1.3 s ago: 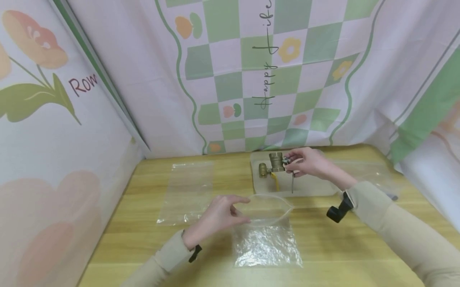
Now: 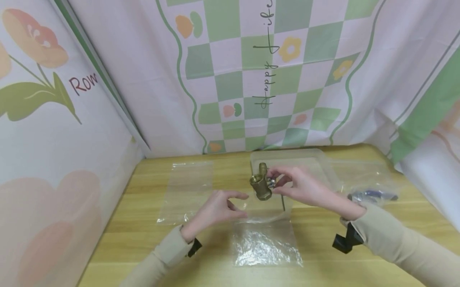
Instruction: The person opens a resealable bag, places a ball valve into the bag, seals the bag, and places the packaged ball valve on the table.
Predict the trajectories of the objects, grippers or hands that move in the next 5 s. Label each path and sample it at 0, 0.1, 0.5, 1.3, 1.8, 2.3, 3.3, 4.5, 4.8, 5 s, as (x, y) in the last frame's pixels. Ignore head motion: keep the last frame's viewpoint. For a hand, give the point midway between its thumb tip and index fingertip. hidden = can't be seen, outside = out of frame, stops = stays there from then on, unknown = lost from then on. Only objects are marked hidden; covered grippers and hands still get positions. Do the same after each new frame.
brass ball valve with gray handle: (264, 187) (264, 189) (264, 195) (261, 206) (262, 217) (264, 225) (268, 224) stops
clear resealable bag: (267, 231) (266, 231) (266, 232) (269, 236) (270, 239) (269, 242) (271, 241) (271, 239) stops
left hand: (258, 207) (258, 207) (258, 205) (261, 206) (264, 207) (264, 209) (269, 213) (263, 213) (260, 210) (257, 204)
right hand: (279, 186) (279, 187) (277, 192) (276, 200) (275, 215) (279, 222) (287, 216) (306, 218) (306, 216) (308, 211)

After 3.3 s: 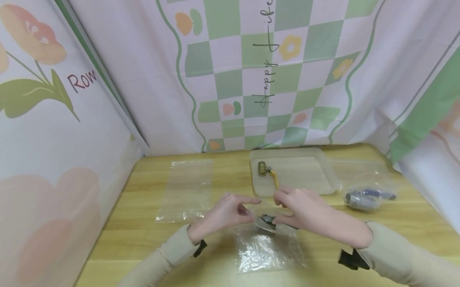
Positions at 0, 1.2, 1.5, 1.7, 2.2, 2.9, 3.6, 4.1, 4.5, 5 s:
brass ball valve with gray handle: (267, 222) (267, 221) (266, 221) (266, 222) (265, 225) (263, 235) stops
clear resealable bag: (269, 240) (269, 237) (268, 236) (267, 235) stops
left hand: (267, 211) (261, 212) (258, 208) (256, 203) (247, 203) (246, 199) (252, 200) (257, 200) (263, 201) (264, 200)
right hand: (285, 215) (305, 216) (304, 215) (306, 209) (307, 203) (305, 198) (300, 199) (294, 201) (289, 201) (285, 202)

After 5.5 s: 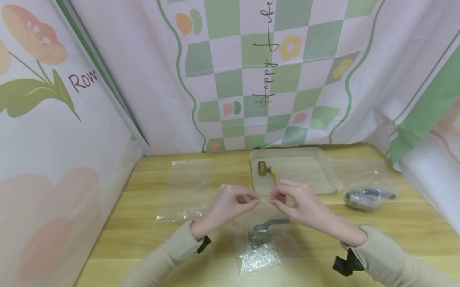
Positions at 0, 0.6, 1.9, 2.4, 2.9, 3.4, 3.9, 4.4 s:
clear resealable bag: (266, 232) (266, 232) (264, 230) (264, 229) (264, 229) (262, 227) (260, 224) (260, 222)
left hand: (268, 201) (269, 202) (243, 196) (241, 194) (241, 193) (242, 192) (239, 187) (238, 183)
right hand: (281, 202) (277, 203) (298, 197) (302, 196) (300, 199) (293, 221) (287, 222) (287, 222)

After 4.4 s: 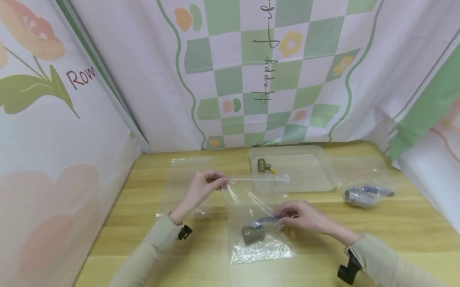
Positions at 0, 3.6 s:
brass ball valve with gray handle: (255, 230) (331, 237)
clear resealable bag: (259, 219) (332, 224)
left hand: (237, 181) (240, 194)
right hand: (286, 219) (365, 225)

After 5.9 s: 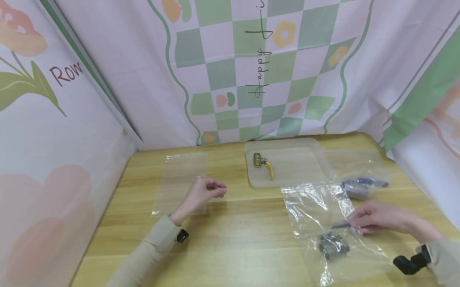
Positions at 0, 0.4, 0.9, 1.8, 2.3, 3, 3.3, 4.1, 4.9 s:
brass ball valve with gray handle: (334, 242) (334, 243) (319, 232) stops
left hand: (236, 190) (235, 189) (226, 184) (194, 169) (184, 164) (176, 159) (175, 160) (178, 160) (176, 155)
right hand: (362, 224) (364, 221) (366, 206) (296, 187) (259, 191) (231, 199) (223, 197) (215, 198) (216, 195)

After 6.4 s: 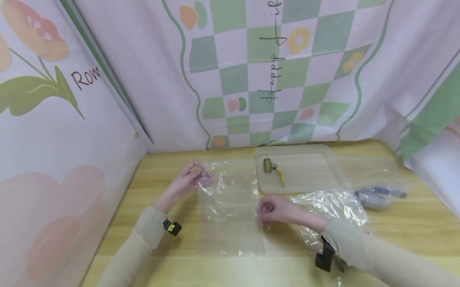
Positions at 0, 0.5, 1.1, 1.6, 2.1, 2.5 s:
clear resealable bag: (230, 206) (242, 225) (254, 239) (255, 243) stops
left hand: (213, 169) (227, 179) (242, 197) (246, 197) stops
right hand: (268, 216) (280, 196) (287, 190) (284, 191) (285, 193) (287, 195)

